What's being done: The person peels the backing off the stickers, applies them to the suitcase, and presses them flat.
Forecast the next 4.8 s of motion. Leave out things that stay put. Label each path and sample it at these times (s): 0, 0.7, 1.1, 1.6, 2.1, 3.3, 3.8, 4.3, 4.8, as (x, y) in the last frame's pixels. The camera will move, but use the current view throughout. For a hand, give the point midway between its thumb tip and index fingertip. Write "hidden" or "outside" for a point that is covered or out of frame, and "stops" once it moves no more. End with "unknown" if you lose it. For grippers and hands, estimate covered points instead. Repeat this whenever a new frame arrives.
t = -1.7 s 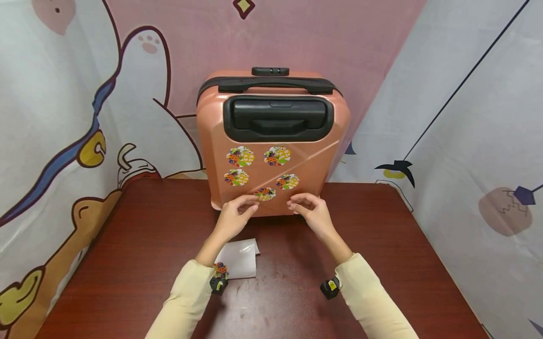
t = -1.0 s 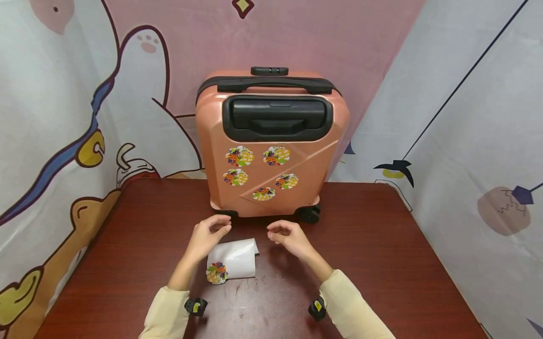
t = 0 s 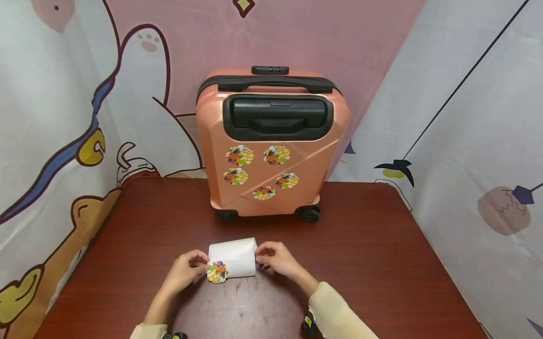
round colorful fruit sticker: (217, 272) (219, 268) (221, 261) (223, 260) (232, 259) (234, 264) (234, 266) (237, 269) (242, 266)
white sticker backing sheet: (233, 258) (235, 255) (237, 251) (241, 251) (248, 254) (246, 261) (247, 261) (243, 257) (237, 262)
left hand: (214, 265) (217, 262) (221, 253) (223, 251) (232, 252) (238, 255) (236, 256) (230, 258) (223, 266)
right hand: (262, 258) (261, 260) (263, 254) (270, 249) (260, 246) (249, 258) (248, 262) (251, 264) (257, 261)

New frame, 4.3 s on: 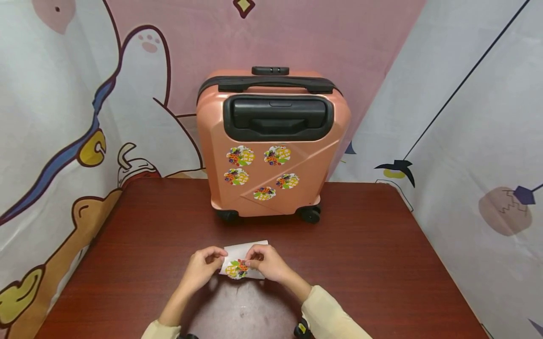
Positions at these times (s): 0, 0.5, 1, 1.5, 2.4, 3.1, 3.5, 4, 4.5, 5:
round colorful fruit sticker: (238, 269) (242, 266) (245, 263) (247, 264) (262, 245) (273, 221) (280, 209) (286, 201) (288, 197) (287, 197)
left hand: (230, 259) (223, 267) (230, 265) (241, 265) (258, 245) (270, 220) (277, 208) (284, 200) (284, 196) (283, 195)
right hand: (251, 264) (258, 262) (260, 259) (261, 258) (276, 240) (287, 219) (294, 208) (300, 199) stops

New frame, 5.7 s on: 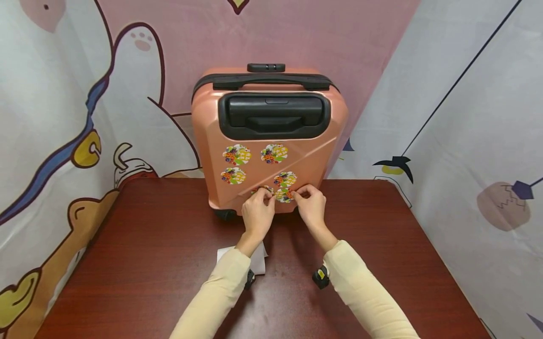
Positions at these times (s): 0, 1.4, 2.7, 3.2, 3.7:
right hand: (300, 193) (290, 194) (292, 206) (293, 192) (297, 198)

